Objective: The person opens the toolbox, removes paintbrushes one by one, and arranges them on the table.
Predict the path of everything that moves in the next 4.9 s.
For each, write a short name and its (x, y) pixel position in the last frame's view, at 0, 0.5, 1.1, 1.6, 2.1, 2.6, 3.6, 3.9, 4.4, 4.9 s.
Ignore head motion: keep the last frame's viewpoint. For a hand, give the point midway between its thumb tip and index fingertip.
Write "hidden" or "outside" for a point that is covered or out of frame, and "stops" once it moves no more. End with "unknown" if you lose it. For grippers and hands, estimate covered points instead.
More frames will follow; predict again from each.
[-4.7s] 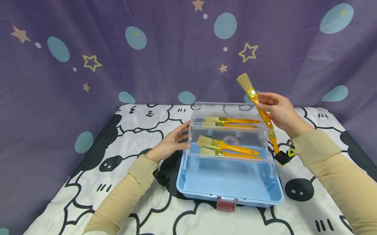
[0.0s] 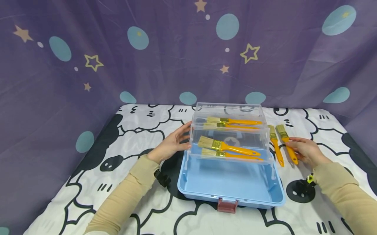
right hand: (285, 141) (283, 142) (282, 143) (283, 144) (284, 142) (286, 141) (289, 137) (288, 136) (283, 134) (279, 128)

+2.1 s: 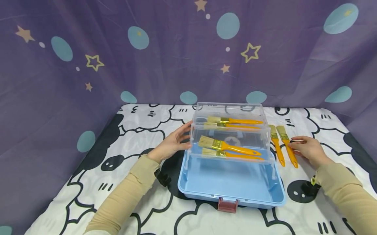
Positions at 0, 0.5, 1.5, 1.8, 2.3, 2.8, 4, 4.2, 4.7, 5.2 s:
right hand: (285, 142) (287, 141) (290, 137) (289, 136) (284, 134) (280, 128) (272, 110) (269, 107) (260, 102) (243, 107)

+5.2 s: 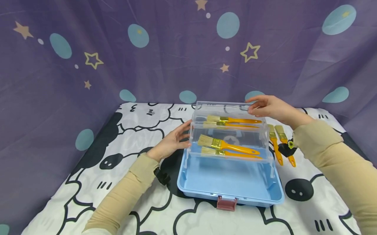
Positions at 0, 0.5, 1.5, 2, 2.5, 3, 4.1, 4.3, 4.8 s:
right hand: (242, 106) (233, 118) (231, 123) stops

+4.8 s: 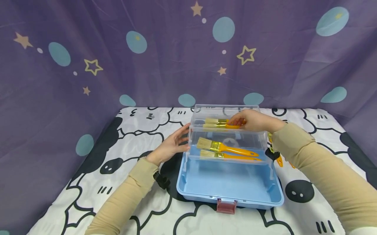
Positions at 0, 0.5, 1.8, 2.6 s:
orange-handled paintbrush: (231, 127) (231, 125) (235, 119) (246, 121)
right hand: (230, 126) (230, 124) (235, 120) (244, 124)

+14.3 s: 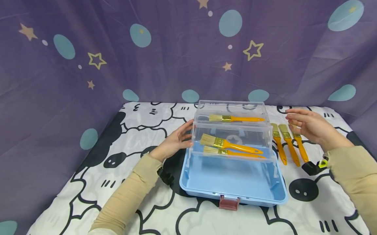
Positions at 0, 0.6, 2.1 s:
right hand: (283, 113) (269, 107) (246, 110)

